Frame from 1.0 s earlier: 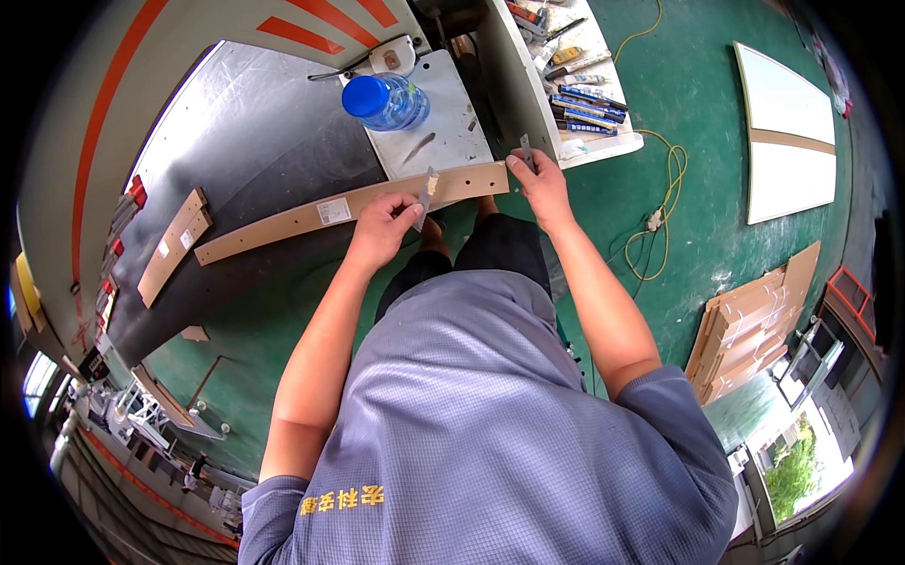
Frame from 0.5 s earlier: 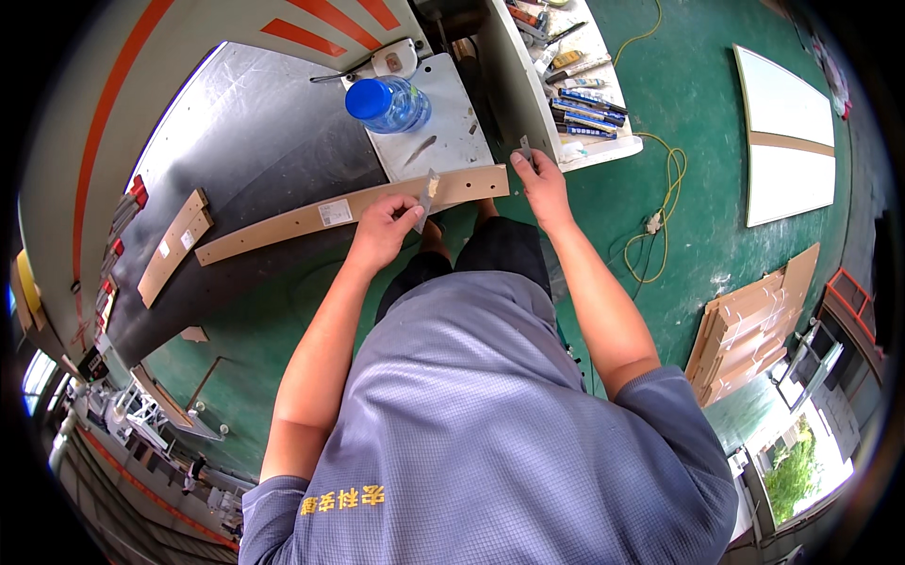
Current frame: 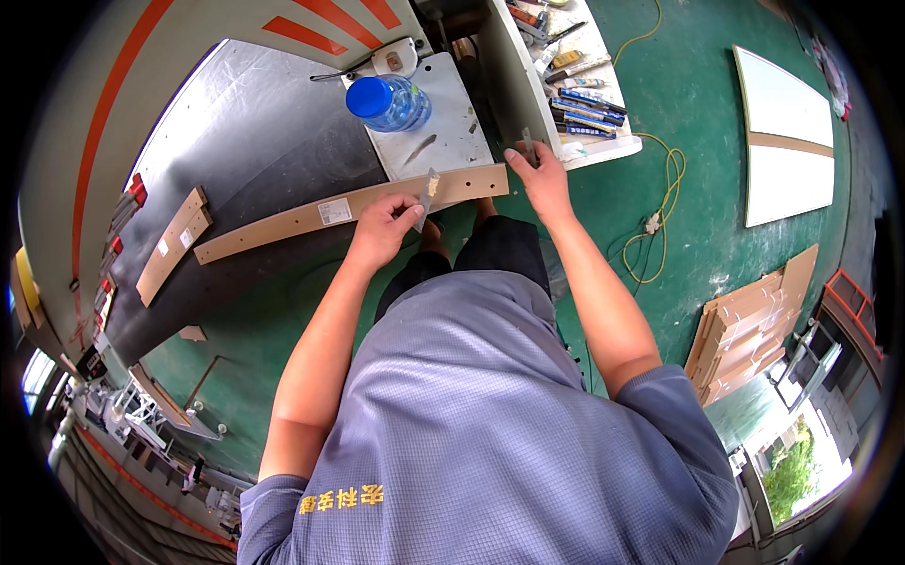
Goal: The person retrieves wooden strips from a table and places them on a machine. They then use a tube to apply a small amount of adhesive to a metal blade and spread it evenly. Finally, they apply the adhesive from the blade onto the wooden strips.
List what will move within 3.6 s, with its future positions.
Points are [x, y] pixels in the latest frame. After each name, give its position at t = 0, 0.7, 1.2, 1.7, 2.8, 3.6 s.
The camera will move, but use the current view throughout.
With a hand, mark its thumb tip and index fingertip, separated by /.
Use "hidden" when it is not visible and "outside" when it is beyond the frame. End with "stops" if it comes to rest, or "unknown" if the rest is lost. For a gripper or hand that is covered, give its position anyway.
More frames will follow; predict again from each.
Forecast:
small metal scraper blade: [529, 145] [518, 167] [502, 144] [516, 142] [526, 149] [540, 149]
right hand: [504, 155]/[516, 148] [513, 163]/[507, 167] [489, 159]/[509, 143] [508, 159]/[518, 142] [506, 158]/[517, 146] [511, 162]/[532, 140]

